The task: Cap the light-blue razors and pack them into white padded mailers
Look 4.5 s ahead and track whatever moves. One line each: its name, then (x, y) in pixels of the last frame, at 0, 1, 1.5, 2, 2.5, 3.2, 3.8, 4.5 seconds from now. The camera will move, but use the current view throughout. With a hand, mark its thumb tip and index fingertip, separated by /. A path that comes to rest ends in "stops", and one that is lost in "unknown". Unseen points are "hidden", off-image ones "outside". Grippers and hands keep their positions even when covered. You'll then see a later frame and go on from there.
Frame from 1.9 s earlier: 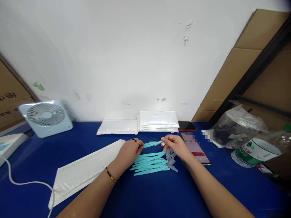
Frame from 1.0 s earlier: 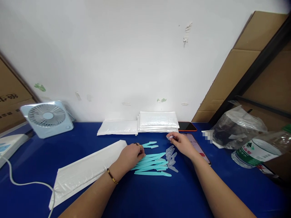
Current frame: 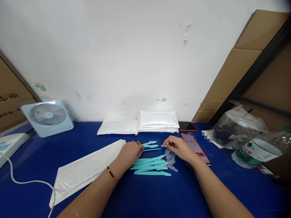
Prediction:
left hand: (143, 149)/(141, 153) (147, 159)/(147, 161) (146, 156)/(146, 159) (142, 146)/(141, 150) (143, 146)/(142, 150) (143, 147)/(143, 150) (152, 172)/(147, 169) (142, 152)/(141, 154)
right hand: (167, 144)/(165, 146) (169, 155)/(166, 156) (169, 150)/(168, 150) (166, 148)/(165, 148) (166, 146)/(165, 147) (164, 147)/(163, 147) (153, 155)/(151, 154) (163, 149)/(163, 150)

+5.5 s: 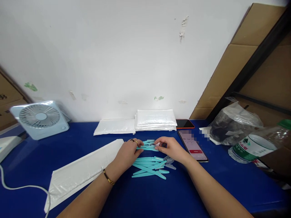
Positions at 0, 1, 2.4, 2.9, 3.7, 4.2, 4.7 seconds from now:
bunch of light-blue razors: (149, 162) (150, 160) (149, 160) (150, 158) stops
clear plastic razor caps: (170, 162) (170, 162) (170, 162) (170, 157) (168, 154) hidden hidden
left hand: (143, 151)/(143, 148) (146, 149)/(143, 151) (145, 148)/(143, 150) (146, 162)/(145, 158) (144, 155)/(142, 157) (144, 153)/(143, 153) (143, 158)/(142, 159)
right hand: (158, 148)/(156, 147) (167, 134)/(168, 136) (160, 138)/(161, 141) (169, 155)/(167, 154) (170, 158)/(170, 158) (161, 152)/(160, 153) (169, 159)/(169, 159)

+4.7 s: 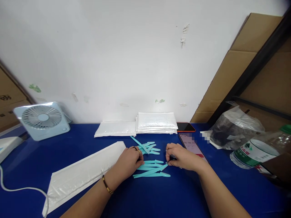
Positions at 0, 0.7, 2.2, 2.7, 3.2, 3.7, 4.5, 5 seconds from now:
bunch of light-blue razors: (150, 160) (149, 158) (151, 158) (150, 158) (150, 157) (148, 156) (149, 152) (149, 153)
clear plastic razor caps: hidden hidden (172, 152) (170, 153) (170, 156) (168, 151) (166, 158) (164, 161)
left hand: (143, 161)/(142, 162) (145, 155)/(144, 155) (149, 169)/(147, 163) (148, 169)/(145, 168) (146, 165)/(145, 169) (144, 156)/(145, 156) (142, 159)/(141, 163) (143, 158)/(142, 161)
right hand: (170, 163)/(170, 163) (162, 155)/(161, 154) (175, 152)/(173, 152) (174, 160)/(174, 160) (176, 166)/(175, 166) (170, 152)/(166, 150) (172, 160)/(169, 162) (169, 161)/(167, 165)

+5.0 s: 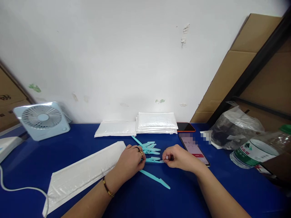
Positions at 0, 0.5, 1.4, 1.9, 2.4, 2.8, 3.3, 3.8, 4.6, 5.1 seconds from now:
bunch of light-blue razors: (150, 153) (150, 152) (152, 153) (151, 153) (148, 154) (151, 155) (158, 152) (159, 169) (164, 176) (159, 168)
clear plastic razor caps: (164, 160) (163, 151) (169, 148) (168, 148) hidden hidden hidden hidden hidden hidden
left hand: (143, 157)/(142, 161) (146, 157)/(147, 158) (147, 156)/(147, 158) (144, 153)/(144, 156) (146, 172)/(145, 143) (145, 159)/(146, 155) (153, 158)/(152, 151) (162, 166)/(165, 164) (165, 161)/(168, 161) (174, 156)/(180, 147)
right hand: (170, 161)/(168, 164) (166, 150)/(162, 150) (171, 149)/(169, 150) (169, 148)/(166, 149) (161, 164)/(155, 150) (161, 162)/(153, 154) (170, 146)/(163, 136) (169, 188)/(160, 187) (154, 183)/(159, 183) (145, 172)/(151, 177)

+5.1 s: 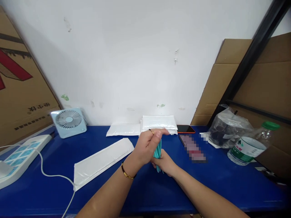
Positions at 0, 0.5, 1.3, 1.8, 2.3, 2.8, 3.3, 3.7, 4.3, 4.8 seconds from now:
bunch of light-blue razors: (158, 151) (158, 145) (156, 160) (156, 159) (166, 145) (175, 148) (169, 151) (167, 153) hidden hidden
white padded mailer: (103, 160) (103, 160) (103, 160) (103, 160) (106, 157) (135, 162) (138, 158) (142, 157) (145, 140) (158, 149)
left hand: (165, 136)/(171, 133) (170, 141)/(160, 131) (164, 146)/(158, 156) (162, 162)/(160, 146) (119, 151)/(123, 148) (149, 173)/(147, 142) (143, 164)/(148, 143) (151, 160)/(157, 148) (156, 143)/(154, 130) (157, 158)/(163, 142)
right hand: (148, 158)/(153, 163) (153, 152)/(151, 148) (160, 180)/(153, 177) (154, 180)/(159, 180) (164, 155)/(170, 158) (179, 153)/(182, 155) (180, 151)/(178, 149) (171, 154)/(163, 147) (157, 135)/(150, 120) (173, 154)/(168, 147)

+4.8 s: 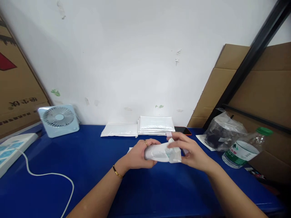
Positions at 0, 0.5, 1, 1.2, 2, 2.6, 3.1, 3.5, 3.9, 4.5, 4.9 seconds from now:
white padded mailer: (157, 153) (143, 181) (139, 179) (142, 174) (155, 121) stops
white padded mailer: (120, 130) (120, 130) (120, 130) (120, 130) (120, 130) (112, 139) (133, 138) (137, 135) (132, 133) (85, 112) (115, 133)
bunch of light-blue razors: hidden hidden hidden hidden hidden hidden hidden (159, 151) (154, 151) (144, 152) (140, 159)
left hand: (156, 163)/(162, 145) outside/(162, 211) (150, 197)/(145, 206) (146, 188)/(145, 180) (128, 163)/(126, 153) (118, 139)/(120, 141) (132, 129)/(130, 127) (134, 125)/(132, 121) (130, 124)/(129, 120) (89, 108)/(90, 99) (108, 129)/(107, 127)
right hand: (174, 159)/(168, 151) outside (157, 208)/(153, 197) (165, 188)/(158, 184) (162, 118)/(165, 112) (133, 140)/(131, 139) (156, 161)/(154, 138) (154, 163)/(154, 137) (150, 156)/(147, 144) (151, 157)/(148, 144) (147, 167)/(141, 154)

